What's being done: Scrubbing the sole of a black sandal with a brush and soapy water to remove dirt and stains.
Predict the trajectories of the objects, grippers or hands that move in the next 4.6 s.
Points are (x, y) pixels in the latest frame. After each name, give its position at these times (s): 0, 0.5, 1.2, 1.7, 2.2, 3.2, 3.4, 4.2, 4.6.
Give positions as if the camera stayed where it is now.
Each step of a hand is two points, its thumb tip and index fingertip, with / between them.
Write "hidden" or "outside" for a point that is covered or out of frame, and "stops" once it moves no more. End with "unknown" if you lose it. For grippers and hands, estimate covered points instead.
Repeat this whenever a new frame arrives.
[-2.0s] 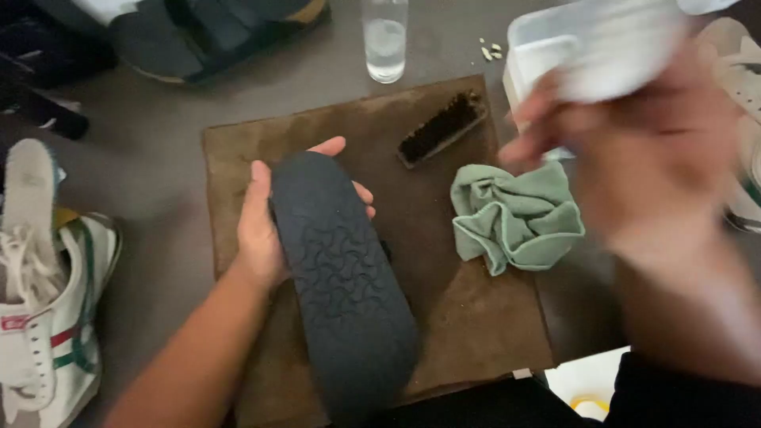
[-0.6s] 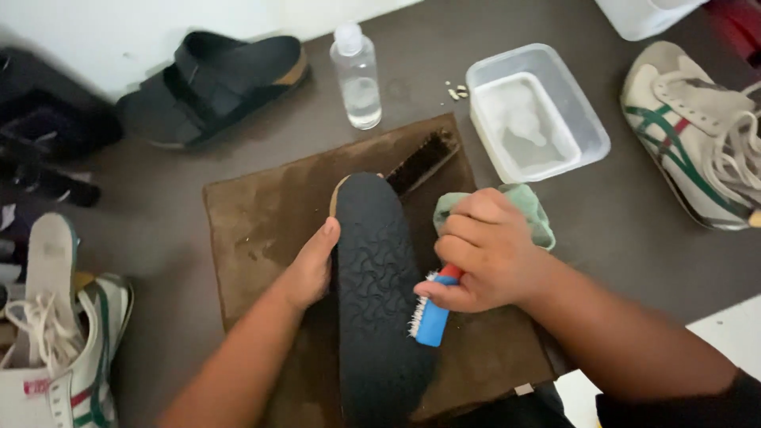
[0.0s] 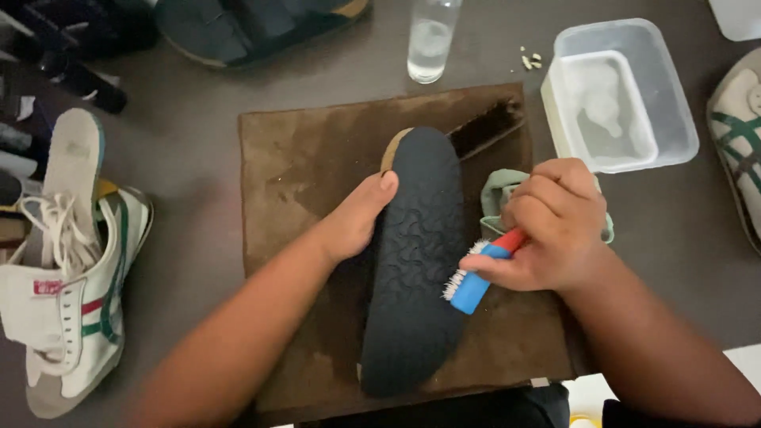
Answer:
blue and red scrub brush: (487, 267) (481, 280) (453, 333) (478, 274) (697, 127) (624, 104) (620, 107) (621, 116) (621, 116)
left hand: (391, 174)/(434, 207) (383, 165)/(433, 162) (399, 184)/(431, 187) (398, 179)/(429, 192) (397, 180)/(421, 214) (392, 181)/(430, 184) (397, 178)/(438, 182) (400, 178)/(442, 181) (399, 178)/(437, 191)
right hand: (462, 263)/(514, 227) (460, 269)/(499, 242) (437, 317)/(460, 311) (480, 225)/(501, 244) (758, 124)/(702, 131) (636, 124)/(634, 107) (636, 125)/(631, 107) (638, 133)/(621, 113) (642, 136)/(621, 111)

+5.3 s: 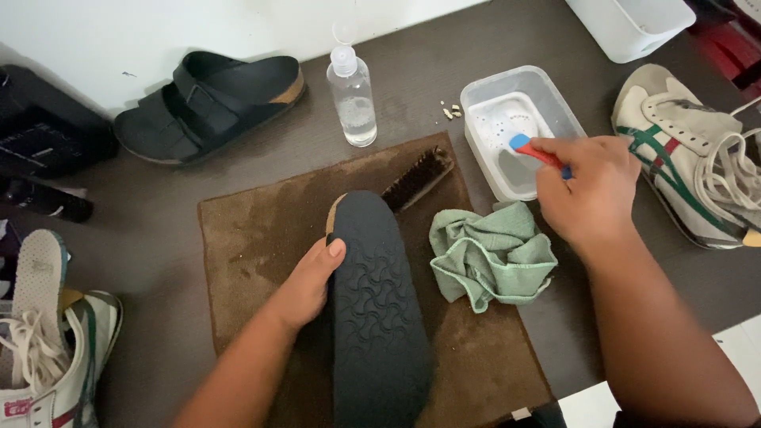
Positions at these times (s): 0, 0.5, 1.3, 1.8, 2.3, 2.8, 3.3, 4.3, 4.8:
blue and red scrub brush: (531, 150) (537, 143) (531, 149) (529, 145) (555, 113) (556, 111) (576, 112) (584, 123) (579, 121)
right hand: (555, 168)/(529, 144) (561, 167)/(539, 141) (552, 161)/(540, 143) (569, 160)/(554, 139) (581, 146)/(584, 116) (592, 141)/(594, 106) (582, 145)/(596, 144) (581, 153)/(578, 154) (578, 154)/(573, 156)

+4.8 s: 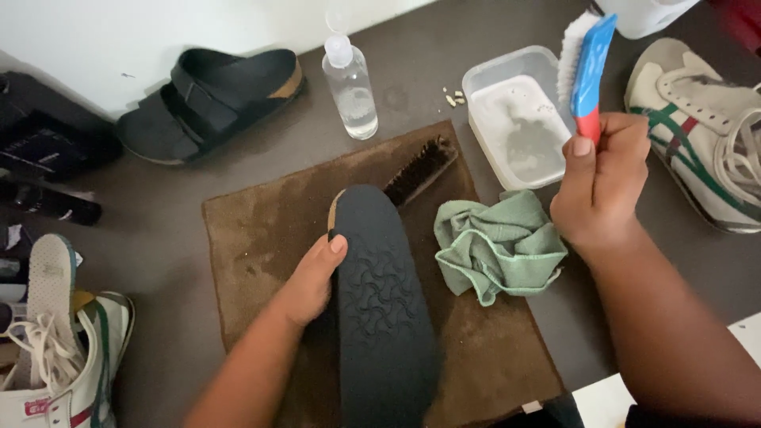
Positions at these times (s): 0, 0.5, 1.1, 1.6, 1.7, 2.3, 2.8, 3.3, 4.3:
blue and red scrub brush: (586, 105) (593, 105) (588, 103) (570, 107) (597, 100) (610, 105) (626, 110) (576, 115) (378, 352)
left hand: (341, 238)/(381, 232) (343, 236)/(386, 241) (344, 237)/(383, 241) (341, 237)/(385, 242) (342, 235)/(387, 243) (342, 235)/(385, 243) (342, 235)/(387, 241) (342, 234)/(385, 242) (352, 231)/(375, 253)
right hand: (586, 140)/(581, 142) (587, 141)/(593, 139) (586, 138)/(646, 89) (575, 138)/(589, 99) (600, 134)/(611, 90) (612, 142)/(708, 84) (613, 151)/(614, 164) (575, 146)/(595, 128) (361, 373)/(395, 312)

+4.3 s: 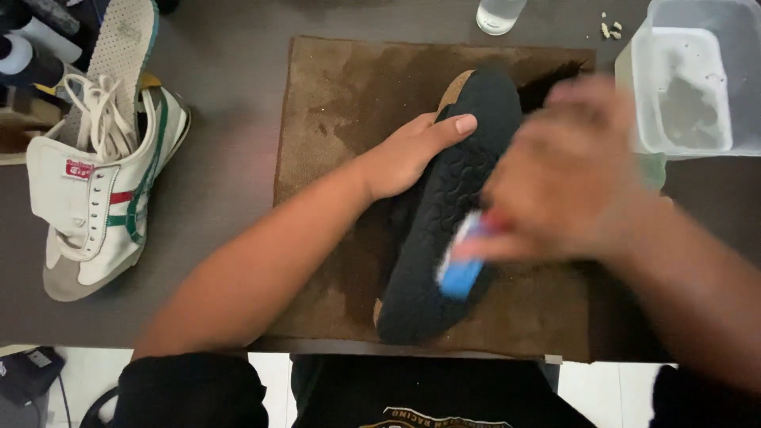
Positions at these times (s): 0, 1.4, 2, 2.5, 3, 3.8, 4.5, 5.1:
black sandal with patterned sole: (449, 204) (445, 191) (452, 186) (446, 187) stops
blue and red scrub brush: (476, 244) (447, 262) (433, 313) (441, 235) (424, 257) (403, 296) (418, 282) (434, 215)
left hand: (470, 120)/(473, 158) (462, 121)/(466, 150) (467, 109)/(483, 130) (463, 113)/(479, 133) (465, 108)/(481, 134) (458, 110)/(475, 130) (453, 117)/(459, 141) (459, 113)/(443, 137)
right hand: (453, 256)/(507, 212) (474, 192)/(491, 204) (410, 279)/(443, 290) (424, 210)/(456, 218) (422, 196)/(450, 225) (407, 225)/(428, 260) (422, 212)/(440, 248) (431, 187)/(461, 212)

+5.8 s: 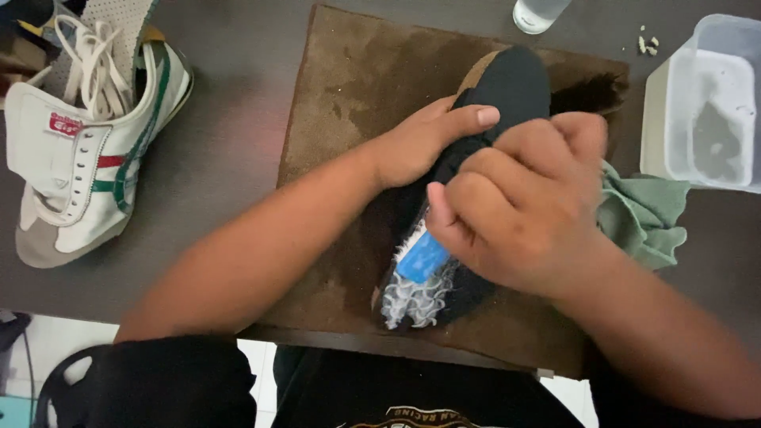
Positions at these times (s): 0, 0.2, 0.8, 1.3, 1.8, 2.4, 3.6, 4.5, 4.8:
black sandal with patterned sole: (468, 188) (471, 191) (464, 194) (465, 199) (464, 194) (466, 200) stops
blue and red scrub brush: (438, 240) (397, 326) (482, 241) (451, 298) (506, 211) (480, 310) (544, 230) (521, 244) (527, 213)
right hand: (417, 199)/(466, 208) (388, 285)/(404, 303) (488, 201)/(519, 210) (441, 236)/(461, 259) (496, 172)/(533, 200) (467, 268)/(491, 287) (527, 185)/(559, 211) (528, 179)/(547, 201) (536, 151)/(561, 173)

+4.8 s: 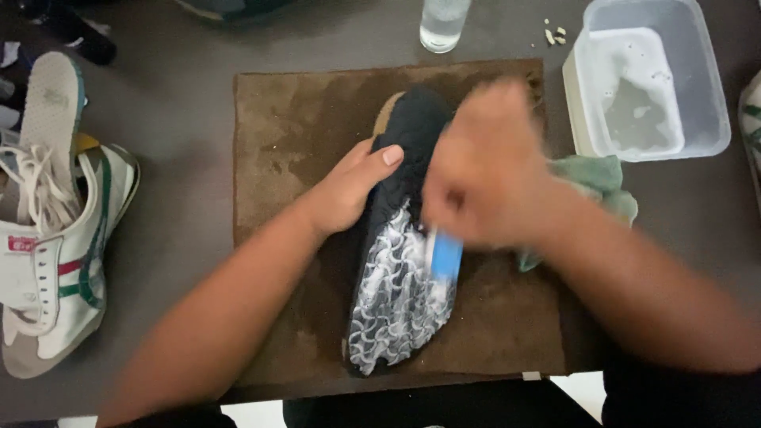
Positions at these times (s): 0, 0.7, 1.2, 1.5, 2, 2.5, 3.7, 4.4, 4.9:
blue and red scrub brush: (451, 233) (435, 233) (399, 307) (378, 306) (411, 193) (397, 285) (463, 271) (411, 314) (398, 312)
left hand: (399, 149)/(427, 161) (382, 125)/(440, 133) (384, 128)/(427, 155) (388, 133)/(401, 180) (391, 144)/(409, 178) (389, 134)/(431, 154) (391, 134)/(436, 160) (391, 136)/(425, 158) (395, 135)/(434, 151)
right hand: (446, 172)/(470, 190) (421, 173)/(445, 192) (374, 245)/(401, 259) (367, 225)/(385, 259) (395, 145)/(430, 173) (377, 208)/(407, 233) (429, 244)/(474, 263) (394, 300)/(421, 306) (375, 293)/(406, 302)

